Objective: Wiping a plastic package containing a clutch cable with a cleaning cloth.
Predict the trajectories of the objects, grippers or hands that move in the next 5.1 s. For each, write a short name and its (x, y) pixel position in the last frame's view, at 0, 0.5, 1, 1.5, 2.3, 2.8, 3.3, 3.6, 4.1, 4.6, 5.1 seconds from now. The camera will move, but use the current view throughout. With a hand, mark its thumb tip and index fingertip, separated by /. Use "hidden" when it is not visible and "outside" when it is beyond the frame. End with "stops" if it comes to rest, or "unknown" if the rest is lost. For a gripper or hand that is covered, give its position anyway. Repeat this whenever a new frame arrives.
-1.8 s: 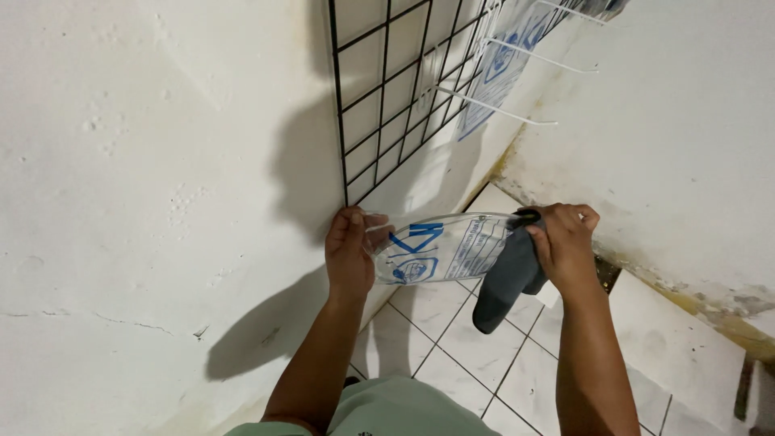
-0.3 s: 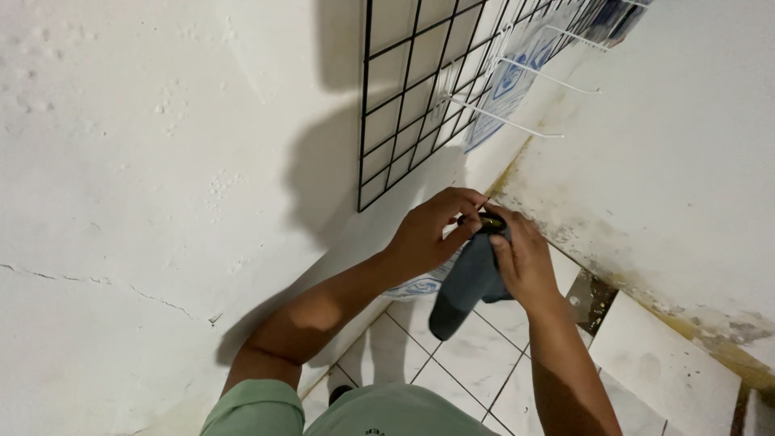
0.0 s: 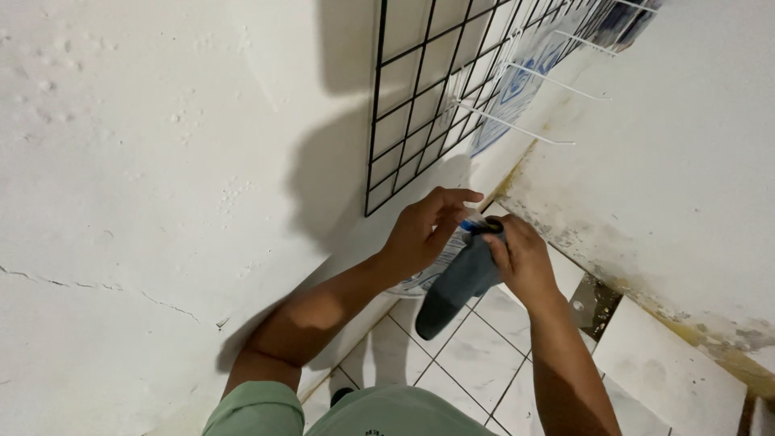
clear plastic clutch cable package with blue print: (441, 262) (450, 247) (432, 248) (438, 245) (464, 239) (468, 233) (470, 232) (472, 243) (444, 279) (449, 247) (448, 251)
grey and yellow cleaning cloth: (463, 279) (504, 288) (459, 258) (475, 270) (525, 282) (536, 262) (512, 257) (519, 278) (558, 280) (446, 287) (502, 282)
left hand: (460, 212)/(466, 211) (435, 186)/(441, 187) (456, 201)/(455, 201) (435, 184)/(442, 185) (414, 172)/(412, 173) (411, 176)/(412, 177) (408, 176)/(410, 180) (421, 183)/(420, 173) (462, 233)/(465, 234) (471, 244)/(473, 240) (445, 191)/(450, 189)
right hand: (484, 235)/(485, 219) (537, 236)/(532, 230) (486, 216)/(476, 188) (492, 217)/(494, 208) (574, 234)/(565, 237) (611, 239)/(607, 214) (571, 227)/(566, 200) (558, 234)/(548, 234) (497, 259)/(488, 244) (475, 257)/(476, 218) (521, 254)/(524, 236)

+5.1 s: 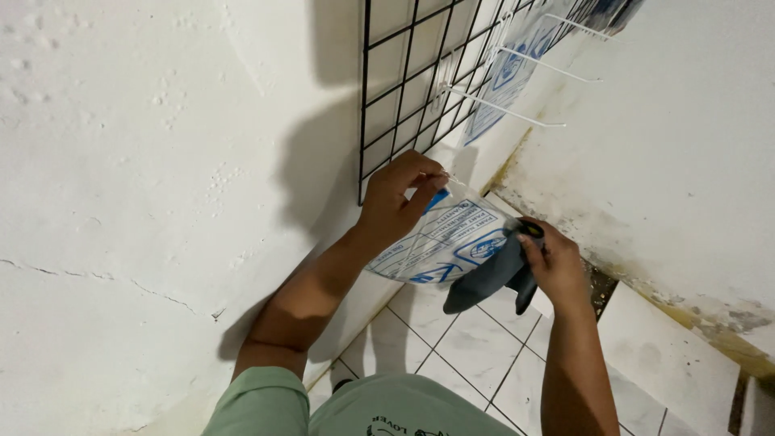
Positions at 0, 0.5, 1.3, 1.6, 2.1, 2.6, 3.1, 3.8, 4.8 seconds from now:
clear plastic clutch cable package with blue print: (444, 239) (456, 243) (459, 235) (463, 230) (476, 247) (470, 252) (496, 200) (508, 202) (502, 207)
grey and yellow cleaning cloth: (499, 270) (501, 256) (504, 276) (525, 284) (547, 282) (527, 275) (601, 335) (597, 301) (519, 236)
left hand: (441, 177)/(446, 175) (470, 208)/(480, 202) (439, 173)/(446, 173) (417, 158)/(423, 159) (425, 195)/(422, 152) (464, 228)/(477, 221) (431, 192)/(443, 168) (417, 185)/(429, 166) (434, 212)/(450, 196)
right hand: (518, 241)/(520, 223) (526, 218)/(523, 178) (540, 227)/(537, 217) (564, 235)/(560, 225) (574, 241)/(570, 223) (559, 238)/(551, 216) (697, 318)/(681, 313) (658, 324)/(680, 317) (534, 210)/(541, 174)

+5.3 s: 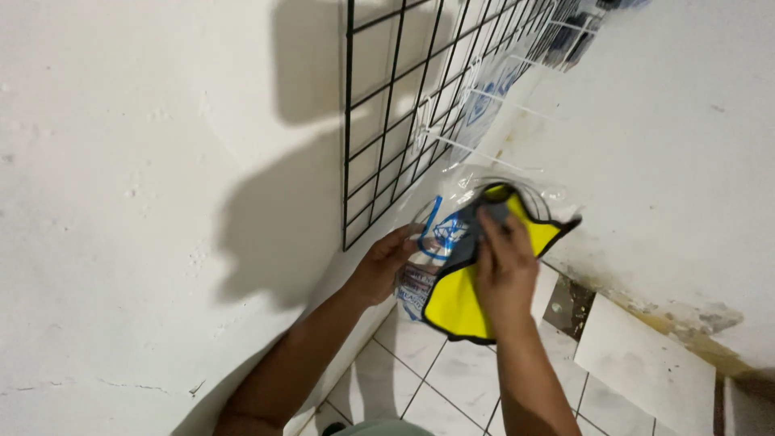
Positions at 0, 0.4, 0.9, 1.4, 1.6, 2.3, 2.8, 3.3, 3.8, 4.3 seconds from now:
clear plastic clutch cable package with blue print: (460, 236) (459, 238) (494, 241) (466, 249) (464, 247) (471, 235) (471, 234) (518, 237) (519, 237) (515, 232)
grey and yellow cleaning cloth: (478, 269) (456, 267) (449, 272) (506, 271) (488, 289) (454, 330) (494, 301) (547, 309) (550, 307) (549, 297)
left hand: (410, 248)/(422, 227) (403, 250)/(416, 232) (406, 248)/(421, 236) (411, 249)/(427, 235) (410, 247)/(424, 229) (394, 244)/(407, 226) (397, 238)/(412, 214) (430, 285)/(437, 235) (434, 283)/(439, 237) (431, 271)/(430, 229)
right hand: (483, 241)/(477, 216) (456, 237)/(443, 215) (432, 243)/(413, 229) (525, 235)/(530, 211) (497, 266)/(498, 242) (460, 315)/(455, 292) (526, 279)/(556, 252) (580, 287)/(617, 267) (582, 287)/(621, 268) (569, 281)/(608, 262)

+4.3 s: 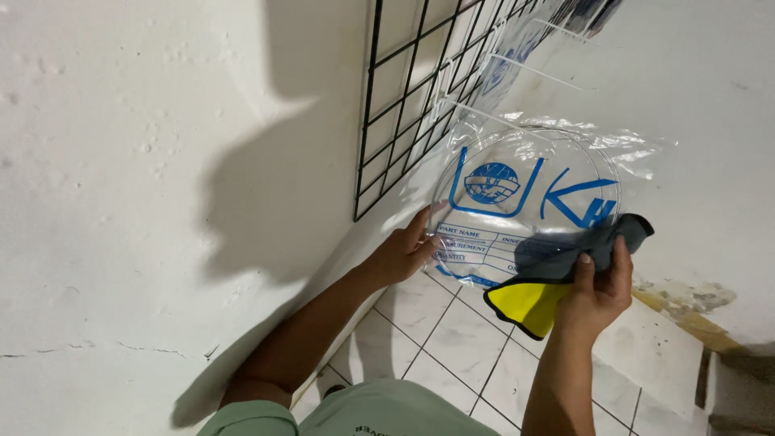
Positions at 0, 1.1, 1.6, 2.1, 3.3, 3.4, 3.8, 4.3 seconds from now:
clear plastic clutch cable package with blue print: (527, 206) (514, 213) (508, 200) (501, 196) (497, 206) (498, 209) (504, 219) (527, 241)
grey and yellow cleaning cloth: (557, 272) (479, 278) (473, 290) (488, 283) (512, 236) (513, 248) (525, 274) (527, 305)
left hand: (438, 242)/(439, 200) (427, 236)/(436, 205) (422, 229)/(431, 198) (424, 229)/(430, 198) (428, 243)/(442, 219) (428, 244)/(443, 222) (431, 244)/(444, 215) (471, 254)/(454, 205)
right hand: (578, 257)/(621, 238) (468, 270)/(452, 252) (478, 286)/(464, 264) (504, 272)/(491, 251) (537, 197)/(536, 169) (538, 209)/(538, 182) (566, 260)/(568, 237) (537, 298)/(548, 284)

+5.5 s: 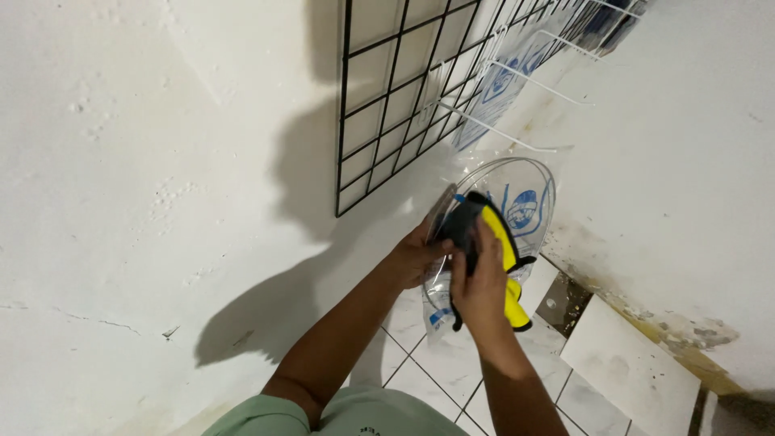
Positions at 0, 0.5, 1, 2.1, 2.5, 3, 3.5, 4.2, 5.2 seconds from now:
clear plastic clutch cable package with blue print: (494, 236) (488, 235) (473, 247) (491, 225) (469, 234) (462, 219) (459, 207) (476, 198) (485, 204)
grey and yellow cleaning cloth: (487, 254) (498, 241) (515, 250) (500, 269) (535, 235) (512, 253) (488, 273) (435, 301) (462, 306)
left hand: (452, 244)/(450, 197) (445, 266)/(453, 204) (425, 270)/(441, 215) (422, 260)/(438, 215) (428, 257)/(425, 182) (410, 251)/(408, 178) (408, 242)/(401, 168) (423, 238)/(413, 167) (420, 218)/(415, 173)
right hand: (457, 249)/(476, 219) (467, 235)/(455, 212) (468, 243)/(460, 215) (435, 265)/(425, 232) (513, 214)/(504, 189) (495, 253)/(498, 229) (480, 278)/(482, 254) (438, 304)/(431, 285) (470, 302)/(464, 281)

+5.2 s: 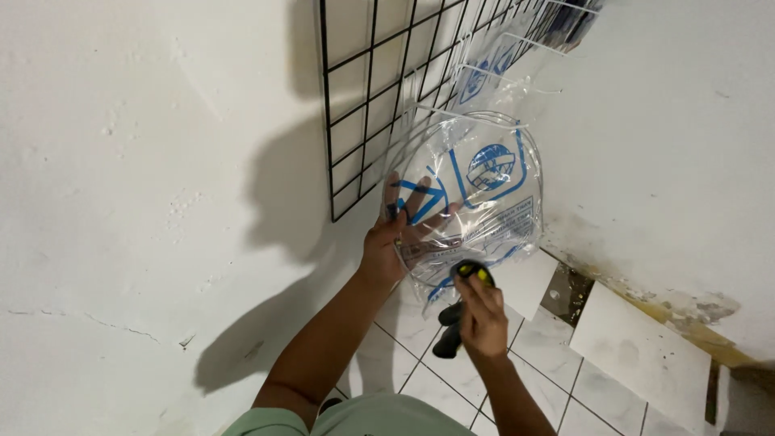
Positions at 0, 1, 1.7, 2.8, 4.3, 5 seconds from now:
clear plastic clutch cable package with blue print: (466, 200) (457, 224) (461, 257) (466, 278) (441, 265) (465, 260)
grey and yellow cleaning cloth: (460, 303) (500, 268) (518, 238) (530, 327) (457, 282) (530, 278)
left hand: (406, 220)/(396, 178) (407, 240)/(398, 195) (432, 272)/(436, 232) (427, 244)/(439, 227) (438, 280)/(444, 283) (416, 267)/(432, 259)
right hand: (468, 298)/(458, 278) (504, 254)/(503, 231) (506, 223)/(488, 202) (540, 273)/(544, 258) (461, 278)/(456, 253) (541, 257)/(557, 229)

